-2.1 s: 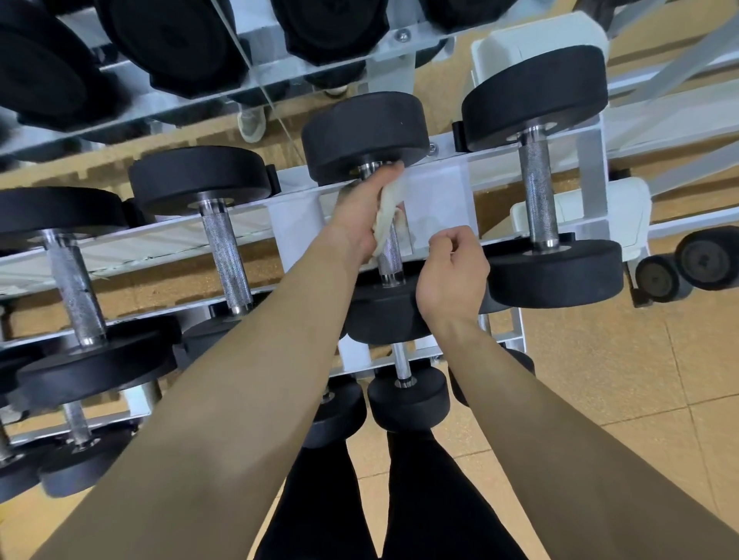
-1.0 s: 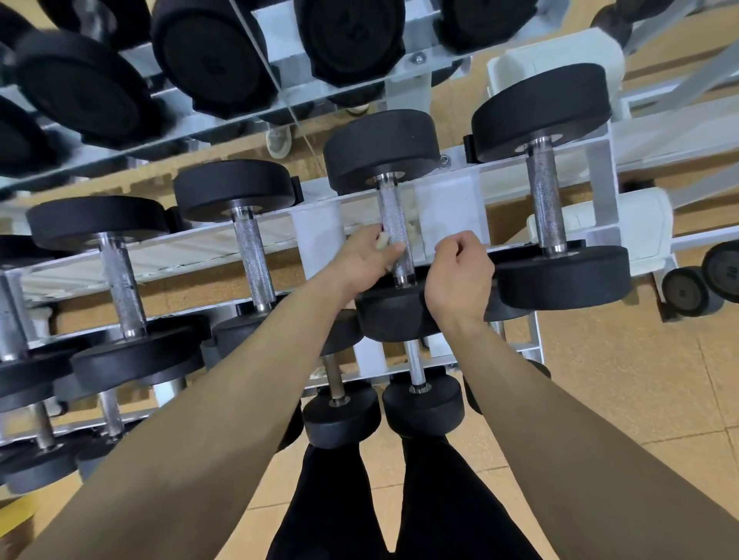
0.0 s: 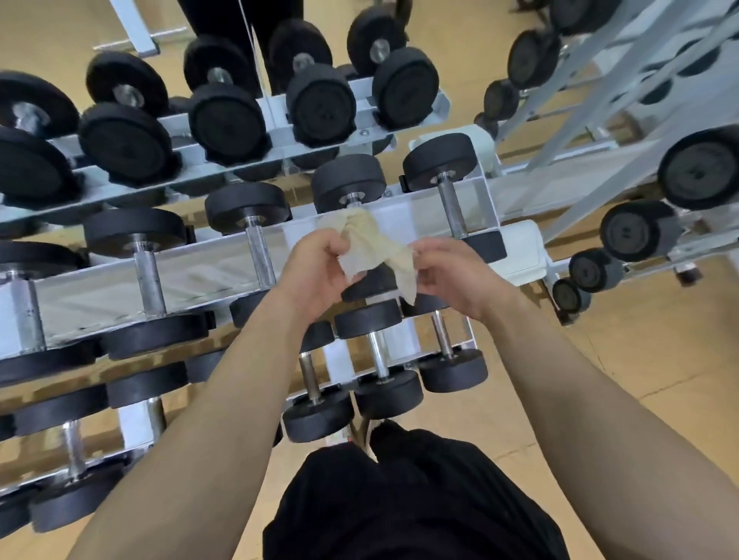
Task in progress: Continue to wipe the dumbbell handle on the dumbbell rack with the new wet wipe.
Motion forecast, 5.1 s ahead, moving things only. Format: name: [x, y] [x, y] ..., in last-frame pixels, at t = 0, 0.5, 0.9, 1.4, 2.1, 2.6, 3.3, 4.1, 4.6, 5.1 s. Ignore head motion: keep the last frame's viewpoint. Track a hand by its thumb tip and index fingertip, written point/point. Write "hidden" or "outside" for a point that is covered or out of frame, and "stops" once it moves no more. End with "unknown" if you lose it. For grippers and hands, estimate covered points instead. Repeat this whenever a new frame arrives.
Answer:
white wet wipe: [378, 248] [428, 239] [468, 204] [478, 186] [457, 198] [440, 194] [446, 209] [444, 210] [445, 206] [441, 202]
left hand: [350, 252]/[360, 236] [382, 221]/[384, 219] [461, 172]/[464, 169] [459, 159]/[481, 159] [425, 189]/[418, 196] [425, 211]/[424, 217] [423, 209]/[428, 217] stops
right hand: [409, 266]/[395, 260] [483, 208]/[472, 200] [496, 218]/[493, 203] [506, 167]/[475, 192] [485, 176]/[475, 179] [434, 193]/[439, 200] [435, 218]/[435, 220] [432, 217]/[436, 217] [431, 193]/[419, 203] [428, 203]/[439, 200]

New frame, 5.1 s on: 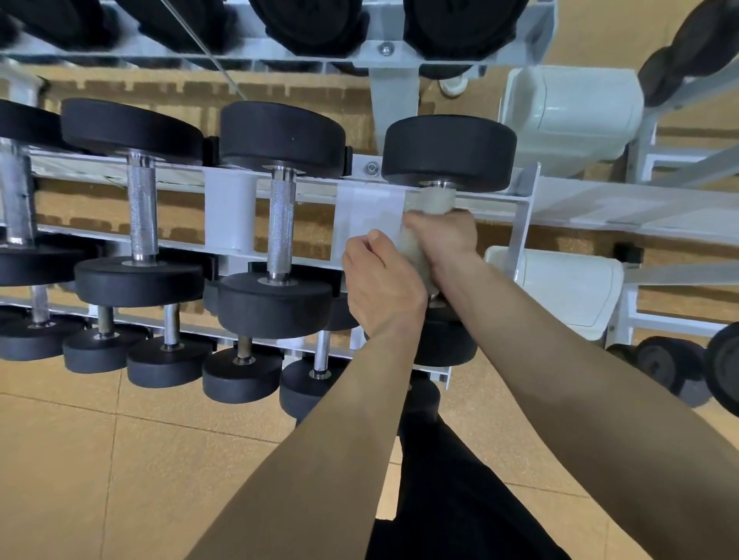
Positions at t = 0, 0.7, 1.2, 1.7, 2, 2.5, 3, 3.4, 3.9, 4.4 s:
white wet wipe: [425, 225] [428, 244] [429, 236] [425, 236] [433, 236] [433, 234] [441, 260] [453, 254] [438, 254] [446, 247]
left hand: [366, 232]/[382, 246] [368, 232]/[382, 244] [368, 233]/[382, 246] [367, 233]/[382, 245] [367, 232]/[381, 243] [411, 225]/[416, 254] [400, 238]/[395, 240] [450, 257]/[450, 254] [412, 228]/[409, 232] [481, 228]/[474, 247]
right hand: [405, 218]/[421, 221] [389, 267]/[397, 265] [405, 210]/[398, 219] [400, 212]/[413, 212] [406, 208]/[405, 222] [407, 240]/[432, 243] [451, 251]/[452, 249] [465, 239]/[455, 243] [460, 238]/[452, 241] [486, 253]/[479, 246]

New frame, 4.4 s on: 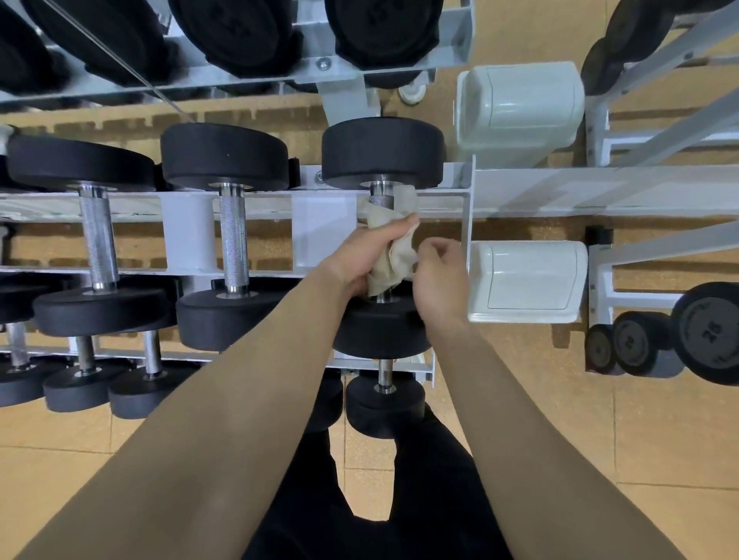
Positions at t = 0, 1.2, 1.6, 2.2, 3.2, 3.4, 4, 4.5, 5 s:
white wet wipe: [391, 242] [381, 201] [378, 248] [250, 366] outside outside outside outside outside
left hand: [421, 221]/[419, 240] [401, 217]/[381, 213] [406, 281]/[391, 273] [248, 375]/[237, 406] outside outside outside outside outside
right hand: [431, 245]/[425, 238] [438, 252]/[424, 253] [435, 250]/[423, 254] [314, 290]/[311, 277] outside outside outside outside outside

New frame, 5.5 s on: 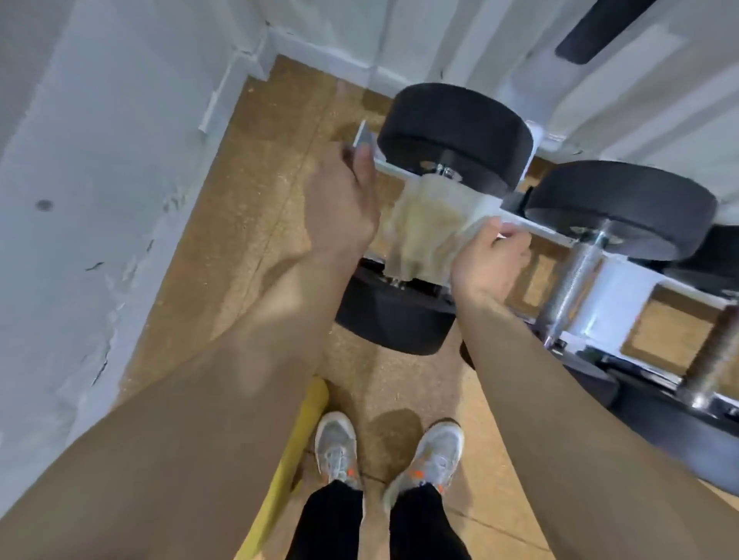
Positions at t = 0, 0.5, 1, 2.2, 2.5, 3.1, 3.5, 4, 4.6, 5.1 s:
white wet wipe: [430, 227] [405, 219] [408, 227] [411, 207] [419, 214] [405, 216] [417, 230] [408, 227] [410, 246] [410, 229]
left hand: [358, 145]/[356, 158] [361, 196]/[372, 203] [371, 194]/[381, 207] [357, 192]/[373, 207] [356, 192]/[374, 205] [350, 195]/[371, 208] [349, 192]/[371, 205] [351, 193]/[370, 203] [352, 191]/[374, 208] [354, 190]/[373, 202]
right hand: [507, 222]/[500, 229] [398, 180]/[404, 193] [391, 202]/[384, 204] [388, 187]/[393, 186] [402, 184]/[407, 188] [386, 188]/[398, 182] [400, 200]/[408, 221] [385, 194]/[396, 193] [367, 237]/[378, 227] [386, 195]/[402, 190]

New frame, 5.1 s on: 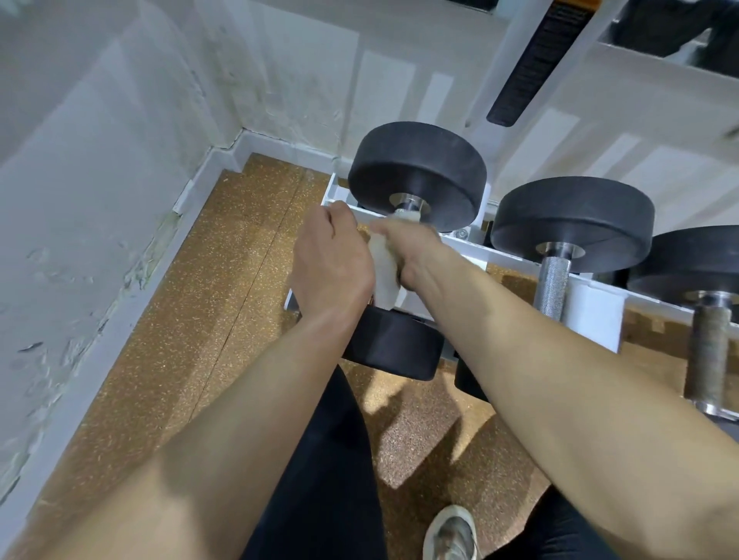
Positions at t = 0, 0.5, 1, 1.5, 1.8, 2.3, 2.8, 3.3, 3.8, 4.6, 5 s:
white wet wipe: [387, 261] [389, 271] [392, 275] [414, 250] [392, 264] [398, 267] [405, 261] [395, 272] [407, 259] [395, 278] [395, 251]
left hand: [331, 206]/[350, 222] [346, 214]/[359, 230] [390, 255]/[378, 252] [420, 194]/[419, 197] [366, 209]/[367, 211] [423, 257]/[402, 253] [436, 243]/[432, 253] [422, 259]/[412, 260] [437, 232]/[434, 241] [430, 270]/[428, 277] [425, 233]/[403, 223]
right hand: [360, 228]/[376, 226] [350, 275]/[361, 273] [416, 262]/[406, 257] [444, 257]/[428, 236] [437, 254]/[435, 260] [458, 267]/[441, 276] [460, 262]/[447, 261] [461, 276]/[447, 279] [459, 276]/[450, 284] [459, 269]/[451, 265] [463, 268]/[457, 263]

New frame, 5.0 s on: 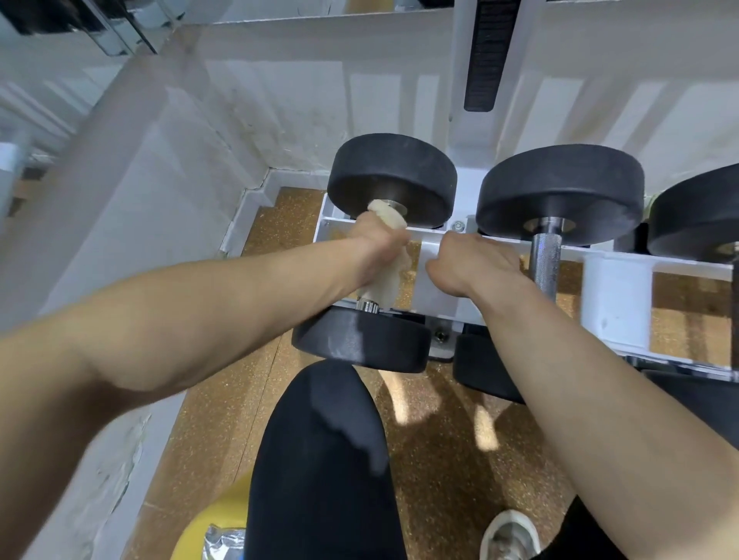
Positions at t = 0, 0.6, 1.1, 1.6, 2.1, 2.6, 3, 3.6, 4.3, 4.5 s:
white wet wipe: [387, 254] [390, 252] [371, 280] [472, 252] [574, 265] [560, 279] [575, 290] [534, 267] stops
left hand: [411, 232]/[391, 226] [420, 223]/[415, 233] [386, 305]/[366, 290] [521, 289]/[493, 265] [538, 276]/[524, 244] [538, 276]/[521, 253] [516, 259]/[505, 215] [491, 279]/[488, 259] [500, 284]/[505, 272] [503, 283]/[506, 275]
right hand: [446, 260]/[445, 255] [445, 261]/[441, 264] [442, 256]/[441, 256] [482, 261]/[492, 278] [666, 231]/[621, 255] [626, 254]/[619, 297] [663, 222]/[646, 250] [510, 259]/[513, 278] [495, 289]/[505, 285] [502, 268]/[518, 265]

